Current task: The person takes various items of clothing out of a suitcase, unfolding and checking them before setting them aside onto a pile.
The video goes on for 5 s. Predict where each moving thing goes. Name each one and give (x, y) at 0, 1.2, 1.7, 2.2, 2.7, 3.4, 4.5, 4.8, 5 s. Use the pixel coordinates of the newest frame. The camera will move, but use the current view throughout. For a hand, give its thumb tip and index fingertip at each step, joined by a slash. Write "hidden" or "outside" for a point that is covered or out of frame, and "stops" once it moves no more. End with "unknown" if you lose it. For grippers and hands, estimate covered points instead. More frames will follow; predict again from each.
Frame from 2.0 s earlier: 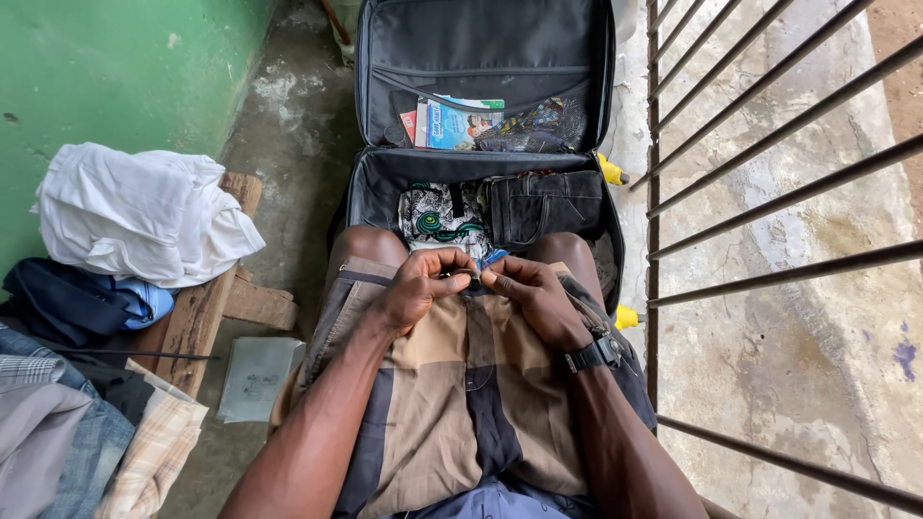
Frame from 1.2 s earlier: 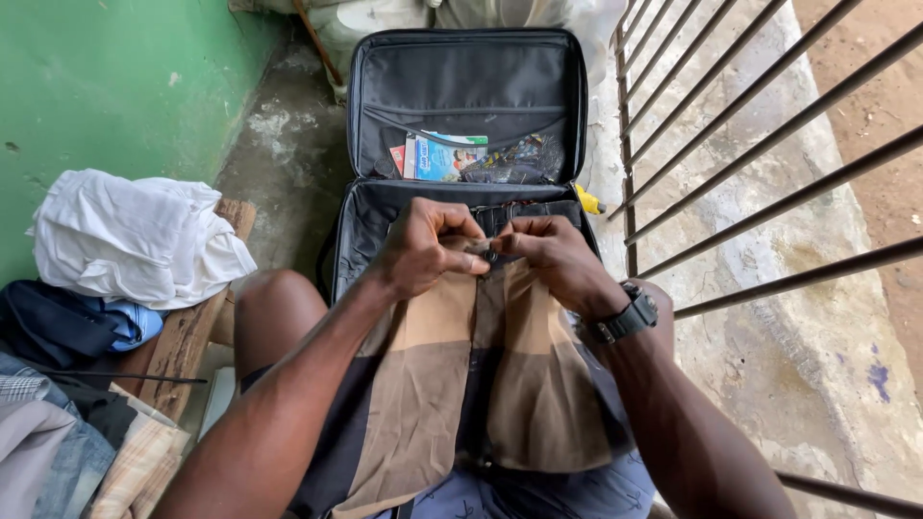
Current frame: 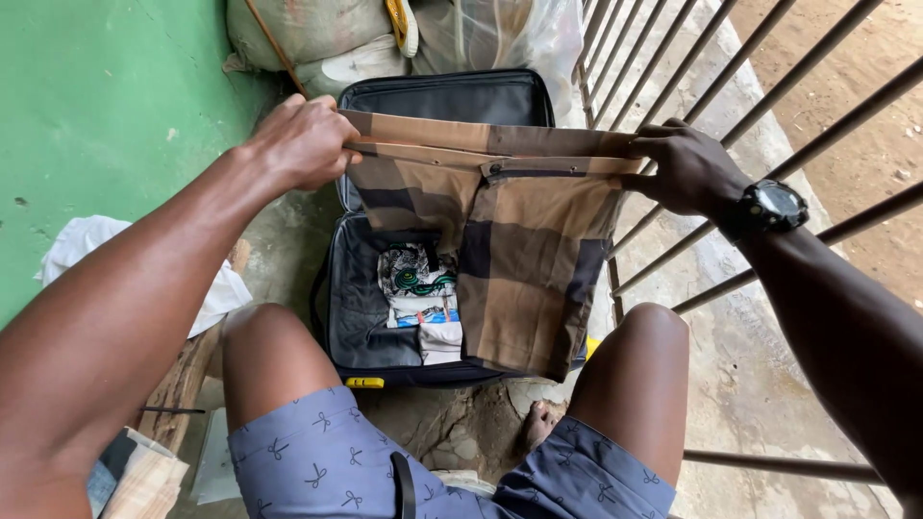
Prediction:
brown and black checked shorts: (493, 231) (442, 267) (456, 263) (450, 289) (449, 268) (439, 268) (477, 253) (453, 245) (448, 217)
left hand: (358, 162)/(349, 149) (367, 186)/(360, 180) (425, 188)/(421, 190) (453, 210)/(457, 214) (456, 180)/(458, 175) (448, 150)/(434, 139) (383, 286)/(372, 277) (329, 190)/(322, 200) (330, 155)/(339, 146)
right hand: (620, 176)/(613, 150) (565, 193)/(558, 189) (508, 200)/(497, 203) (482, 217)/(474, 211) (483, 185)/(477, 167) (487, 182)/(488, 173) (585, 147)/(572, 149) (620, 193)/(581, 187) (626, 185)/(577, 167)

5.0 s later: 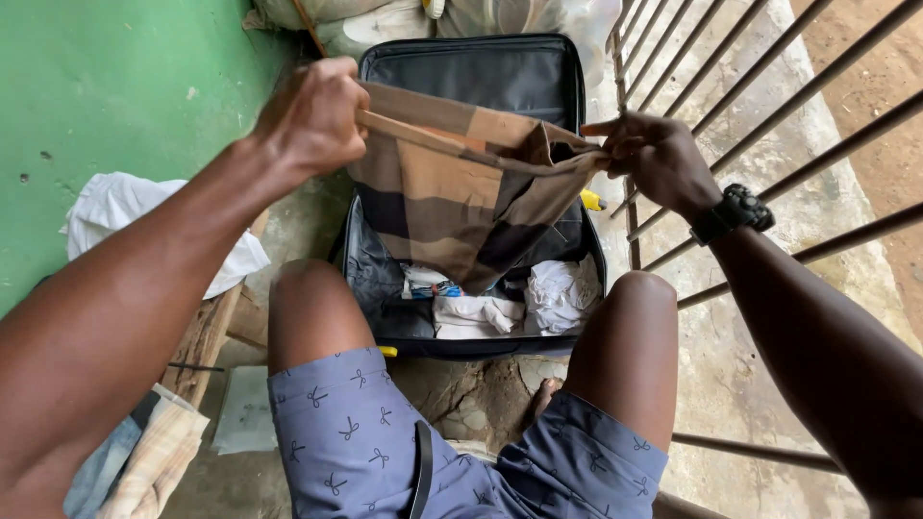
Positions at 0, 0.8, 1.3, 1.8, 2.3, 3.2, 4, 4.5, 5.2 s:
brown and black checked shorts: (461, 190) (465, 200) (458, 223) (460, 273) (451, 263) (457, 245) (481, 269) (462, 264) (445, 266)
left hand: (344, 120)/(354, 111) (339, 114)/(359, 121) (323, 165)/(334, 152) (364, 185)/(406, 196) (391, 234)/(402, 221) (385, 245)/(391, 214) (371, 183)/(414, 196) (388, 235)/(374, 209) (385, 245)/(384, 233)
right hand: (650, 166)/(600, 145) (623, 144)/(608, 135) (615, 164)/(593, 157) (568, 196)/(509, 217) (521, 252)/(525, 241) (538, 247)/(539, 223) (592, 208)/(558, 215) (540, 255)/(536, 245) (505, 286)/(509, 234)

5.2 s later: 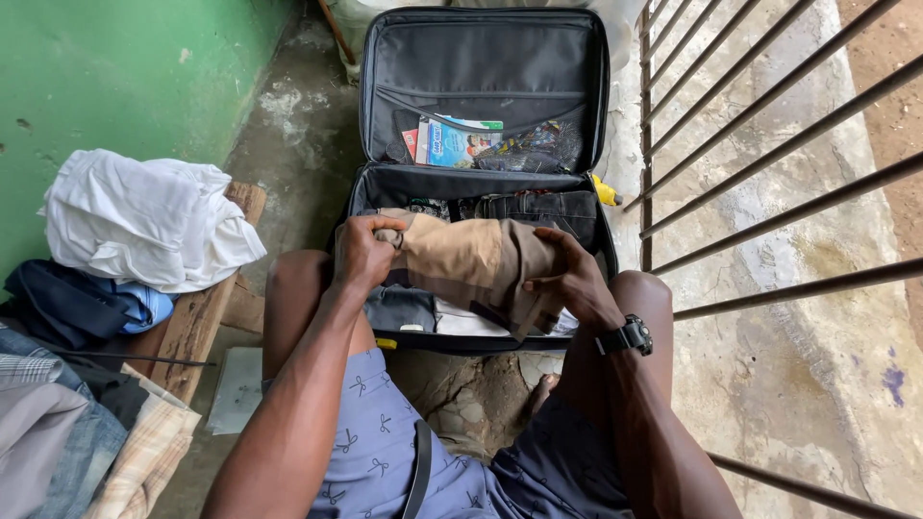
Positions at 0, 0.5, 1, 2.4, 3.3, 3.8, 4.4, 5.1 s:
brown and black checked shorts: (464, 262) (480, 262) (472, 265) (462, 310) (455, 311) (451, 314) (470, 323) (476, 274)
left hand: (402, 238)/(402, 225) (389, 227)/(394, 222) (389, 222)/(394, 224) (439, 318)/(448, 309) (436, 324)/(436, 310) (383, 310)/(332, 275) (375, 312)/(399, 284) (376, 251)/(374, 231)
right hand: (527, 286)/(534, 232) (555, 254)/(555, 235) (568, 239)/(558, 233) (513, 306)/(525, 271) (523, 301)/(532, 266) (522, 308)/(579, 284) (564, 314)/(558, 271) (549, 265)/(544, 248)

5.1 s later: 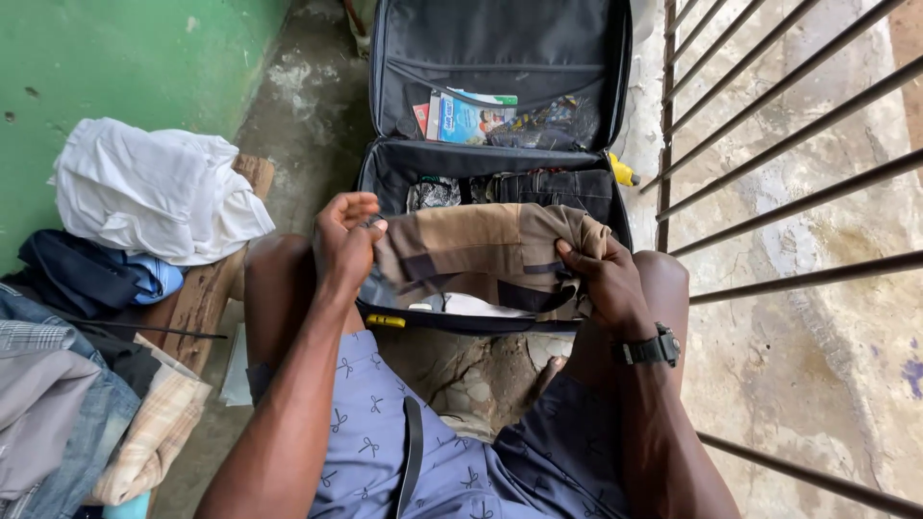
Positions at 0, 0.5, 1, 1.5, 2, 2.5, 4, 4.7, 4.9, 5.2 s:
brown and black checked shorts: (487, 252) (523, 246) (538, 233) (471, 270) (463, 271) (495, 252) (183, 258) (137, 248) stops
dark grey jeans: (552, 190) (552, 190) (552, 190) (552, 190) (552, 190) (552, 190) (552, 190) (552, 190) (552, 190) (583, 115)
left hand: (387, 226)/(386, 206) (544, 384)/(535, 344) (436, 243)/(443, 235) (432, 228)/(473, 228) (415, 227)/(482, 220) (395, 233)/(485, 215) (118, 217)/(48, 211) (347, 168)/(334, 143) (432, 200)/(422, 180) (447, 210)/(434, 197)
right hand: (563, 246)/(558, 228) (573, 236)/(578, 215) (569, 231)/(574, 210) (408, 392)/(413, 321) (452, 363)/(443, 309) (535, 226)/(533, 209) (514, 279)/(514, 278) (544, 265)/(550, 273) (543, 258)/(556, 263) (566, 210)/(574, 201)

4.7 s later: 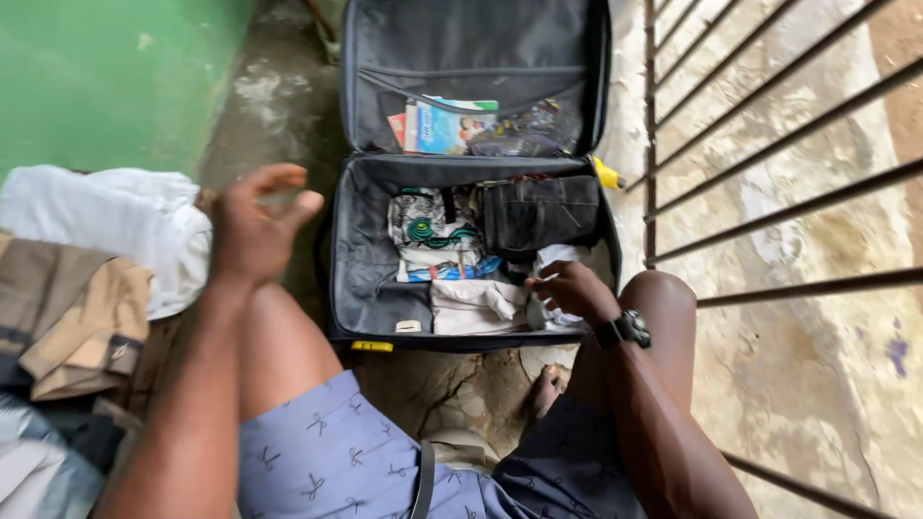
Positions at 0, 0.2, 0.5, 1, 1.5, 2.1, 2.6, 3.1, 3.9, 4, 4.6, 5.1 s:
dark grey jeans: (541, 212) (541, 212) (538, 193) (534, 202) (507, 190) (469, 197) (433, 236) (460, 242) (477, 237) (463, 237) (434, 331) (448, 320)
left hand: (312, 200)/(296, 174) (407, 222)/(396, 200) (425, 229)/(411, 214) (428, 208)/(422, 197) (441, 217)/(437, 222) (419, 220)/(443, 207) (409, 224)/(427, 209) (432, 236)/(441, 233) (432, 291)/(421, 252) (397, 285)/(391, 247) (305, 370)/(309, 318) (407, 256)/(371, 219)
right hand: (528, 279)/(535, 286) (528, 269)/(541, 272) (550, 214)/(558, 204) (567, 206)/(572, 180) (558, 197)/(552, 180) (551, 221)/(523, 213) (493, 260)/(499, 232) (457, 293)/(497, 224) (498, 271)/(507, 247) (528, 266)/(527, 255) (556, 346)/(555, 323) (540, 253)/(566, 218)

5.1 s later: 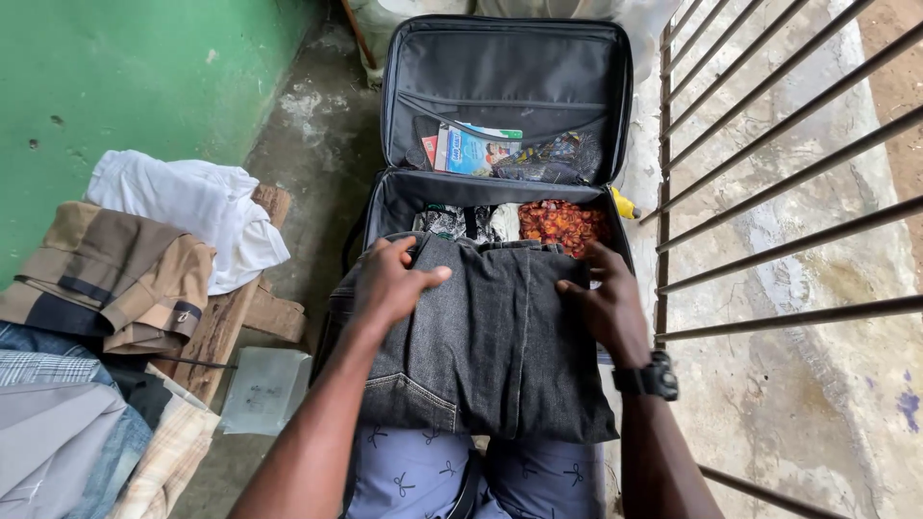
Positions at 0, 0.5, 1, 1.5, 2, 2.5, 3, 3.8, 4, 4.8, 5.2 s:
dark grey jeans: (476, 339) (467, 362) (464, 406) (461, 389) (485, 395) (462, 385) (473, 347) (493, 338) (486, 336) (462, 332) (418, 358)
left hand: (438, 275)/(406, 240) (345, 440)/(352, 435) (344, 357)/(294, 330) (357, 290)/(358, 280) (288, 337)/(297, 334) (349, 405)/(338, 374) (328, 316)/(309, 282) (432, 300)/(446, 307) (376, 299)/(397, 292) (326, 315)/(321, 295) (231, 314)/(226, 277)
right hand: (566, 278)/(590, 247) (683, 435)/(657, 438) (571, 282)/(597, 267) (593, 288)/(602, 291) (659, 388)/(644, 375) (592, 295)/(582, 295) (633, 343)/(623, 346) (448, 406)/(441, 367) (462, 387)/(462, 368) (416, 427)/(415, 391) (665, 354)/(659, 350)

